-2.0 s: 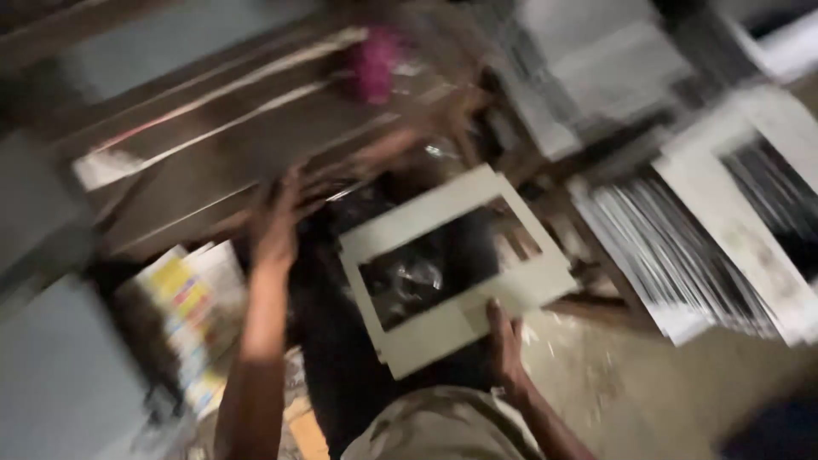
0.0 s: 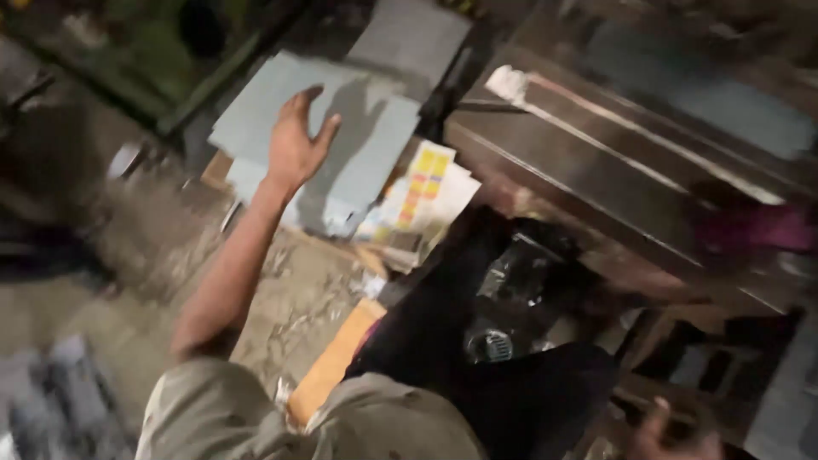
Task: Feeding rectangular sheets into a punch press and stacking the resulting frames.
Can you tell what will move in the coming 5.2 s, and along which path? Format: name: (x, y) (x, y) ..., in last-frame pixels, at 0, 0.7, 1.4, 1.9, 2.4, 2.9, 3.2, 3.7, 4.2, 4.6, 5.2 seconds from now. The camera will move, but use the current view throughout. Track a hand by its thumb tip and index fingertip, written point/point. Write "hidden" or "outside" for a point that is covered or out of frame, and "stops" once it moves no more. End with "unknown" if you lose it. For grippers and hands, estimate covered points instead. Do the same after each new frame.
grey metal sheet: (700, 87) (700, 87) (700, 87) (700, 87) (700, 87) (700, 87) (700, 87) (700, 87) (700, 87) (675, 117) (582, 321)
grey metal sheet: (320, 128) (320, 128) (302, 139) (311, 146) (316, 149) (322, 154) (321, 151) (328, 169) (357, 186) (414, 229) (613, 145)
left hand: (338, 120)/(319, 91) (337, 161)/(307, 129) (412, 116)/(403, 99) (425, 118)/(419, 109) unknown
right hand: (653, 426)/(681, 432) (512, 340)/(524, 332) (502, 334)/(504, 330) (502, 338)/(505, 335) (507, 340)/(509, 338) (505, 336)/(507, 333) (500, 327)/(502, 322) (504, 317)/(504, 311) (677, 142)/(631, 155) (662, 140)/(628, 146) (557, 383)/(555, 378)

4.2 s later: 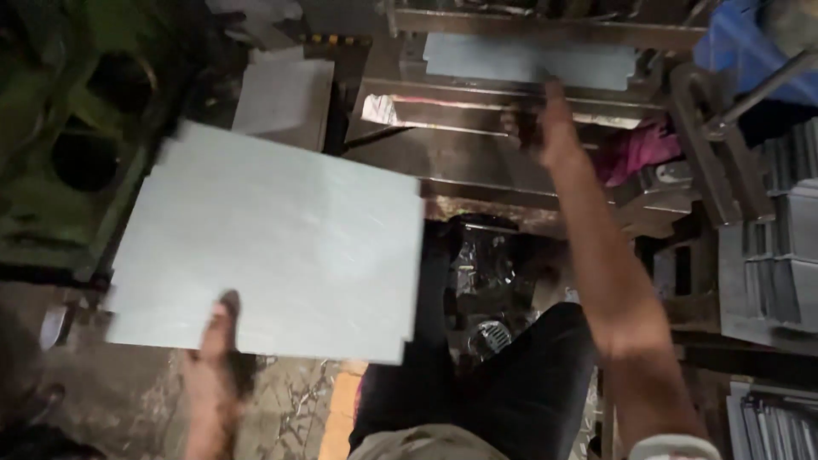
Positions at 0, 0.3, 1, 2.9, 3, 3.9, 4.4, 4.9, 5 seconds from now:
grey metal sheet: (529, 59) (530, 62) (522, 294) hidden hidden hidden hidden hidden hidden
grey metal sheet: (271, 245) (348, 260) (510, 97) hidden hidden hidden hidden hidden hidden
grey metal sheet: hidden (204, 225) (204, 225) (204, 225) (204, 225) (190, 228) (203, 229) (255, 231) (258, 218)
left hand: (222, 304)/(216, 299) (293, 313)/(290, 321) (462, 123)/(458, 122) (430, 298)/(431, 280) (378, 284)/(375, 263) (275, 277)/(265, 258) (271, 284)/(263, 277) (295, 297)/(258, 250) (261, 282)/(242, 242)
right hand: (554, 75)/(517, 104) (542, 76)/(516, 93) (541, 353)/(541, 345) (597, 377)/(588, 359) (532, 351)/(540, 335) (496, 320)/(492, 317) (486, 314)/(489, 305) (492, 316)/(492, 310) (495, 309)/(498, 308)

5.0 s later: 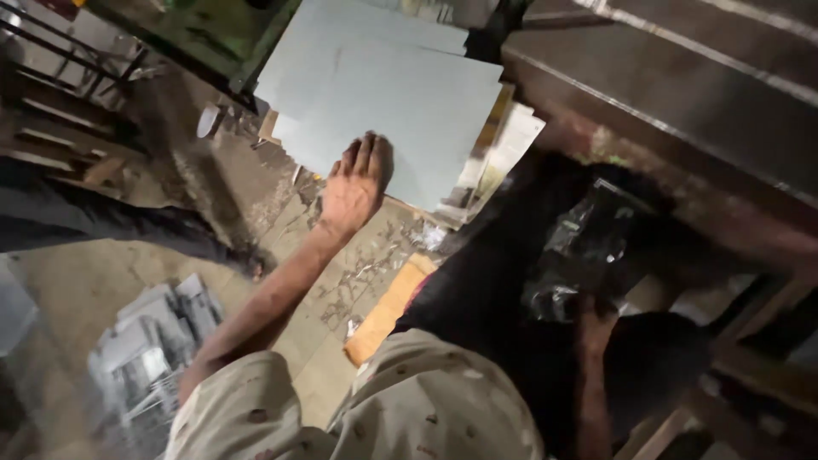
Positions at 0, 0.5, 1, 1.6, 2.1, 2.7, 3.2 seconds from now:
grey metal sheet: hidden outside (778, 5) (652, 244) (623, 314) outside outside
grey metal sheet: (387, 118) (434, 169) (477, 182) (748, 60) outside outside outside
left hand: (367, 185)/(360, 141) (340, 182)/(339, 170) (390, 200)/(403, 197) (635, 98)/(637, 94) outside/(767, 6) (642, 236)/(646, 229) (583, 266)/(591, 262)
right hand: (587, 290)/(589, 291) outside/(738, 71) (754, 57)/(738, 64) (622, 291)/(626, 280) (606, 364)/(586, 360) outside outside

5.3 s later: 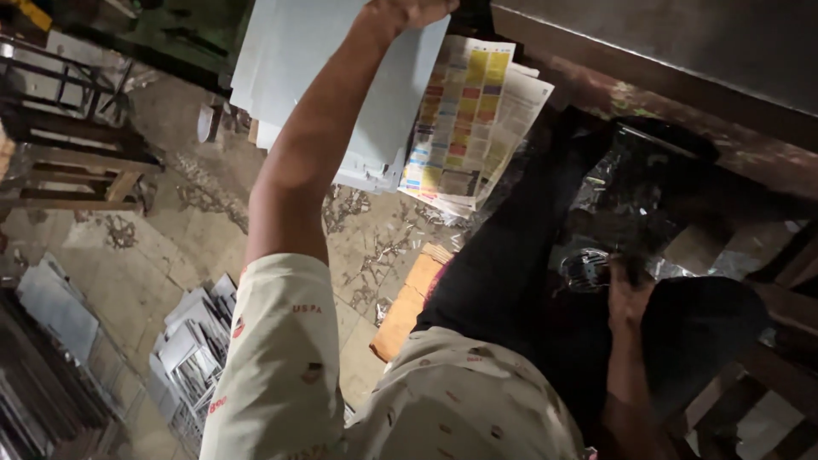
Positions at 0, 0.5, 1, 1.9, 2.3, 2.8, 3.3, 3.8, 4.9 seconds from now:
grey metal sheet: hidden hidden hidden hidden hidden outside outside (631, 271) outside
grey metal sheet with brown mark: hidden hidden (354, 82) (327, 87) (358, 81) (421, 122) (548, 109) outside outside
right hand: (615, 257)/(629, 252) (613, 263)/(617, 257) (622, 261)/(630, 255) (585, 243)/(590, 236) (596, 223)/(620, 228) outside (728, 147)/(685, 153) (623, 333)/(630, 325) outside

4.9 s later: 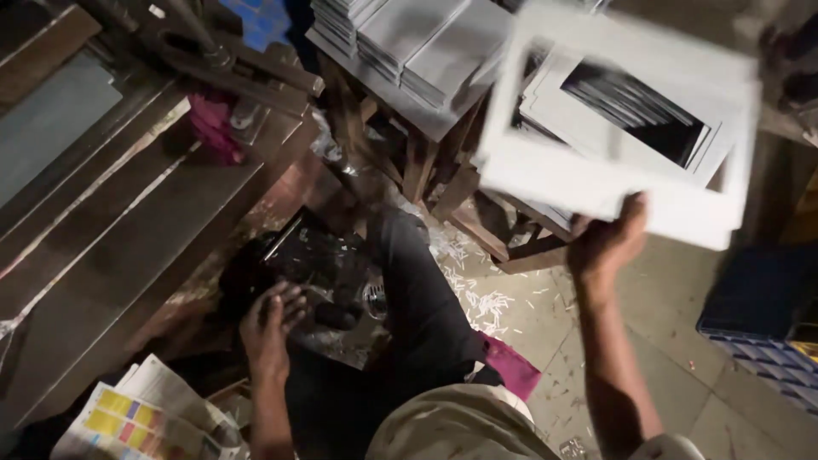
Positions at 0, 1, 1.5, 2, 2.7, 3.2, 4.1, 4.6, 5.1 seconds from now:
grey metal sheet with brown mark: (49, 121) (49, 121) (49, 121) (49, 121) (49, 121) (49, 121) (144, 143) (323, 262) (350, 288)
grey metal sheet: hidden hidden outside outside outside outside outside (31, 295) (13, 198)
left hand: (274, 294)/(282, 285) outside outside outside outside outside outside (48, 367)/(74, 352) (8, 231)/(33, 239)
right hand: (646, 196)/(616, 189) (333, 341)/(345, 340) (323, 343)/(334, 349) (321, 345)/(327, 347) (268, 313)/(272, 303) (37, 179)/(65, 211) (129, 293)/(107, 274) (339, 299)/(338, 303) (370, 315)/(371, 319)

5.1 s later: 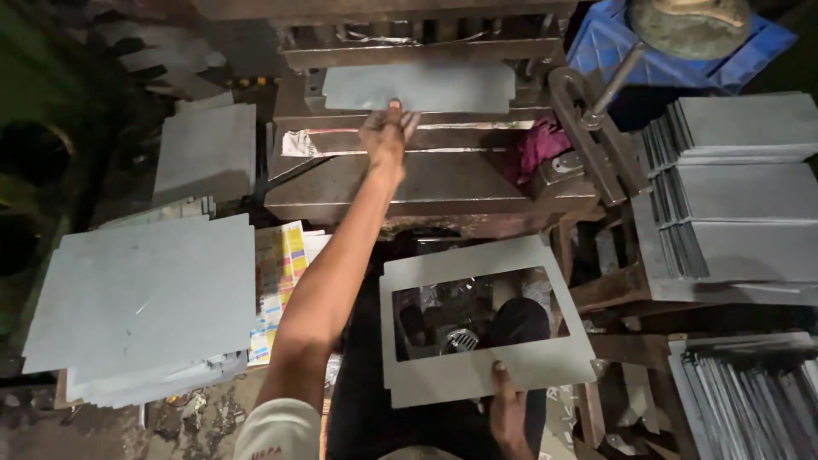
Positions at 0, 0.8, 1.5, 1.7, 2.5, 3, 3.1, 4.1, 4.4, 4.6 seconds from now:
grey metal sheet with brown mark: (483, 319) (664, 364) hidden hidden hidden hidden hidden hidden hidden hidden
grey metal sheet: (419, 87) (419, 73) (419, 73) (419, 73) (419, 73) (425, 80) (434, 83) (465, 283) (475, 304) (477, 299)
grey metal sheet: (143, 294) (143, 294) (143, 294) (143, 294) (186, 287) (119, 283) (198, 309) (395, 116) (401, 87) (414, 70)
left hand: (395, 100)/(396, 113) (430, 225)/(436, 220) (316, 309)/(307, 290) (254, 320)/(202, 284) (223, 351)/(189, 305) (89, 354)/(85, 341) (132, 356)/(137, 339) (390, 152)/(387, 154) (397, 108)/(405, 116) (417, 76)/(426, 92)
right hand: (501, 363)/(493, 364) (659, 441)/(629, 425) (583, 357)/(564, 368) (510, 330)/(497, 338) (442, 143)/(426, 168) (436, 76)/(417, 107) (440, 81)/(422, 106) (481, 329)/(481, 325) (489, 344)/(479, 347) (488, 343)/(479, 354)

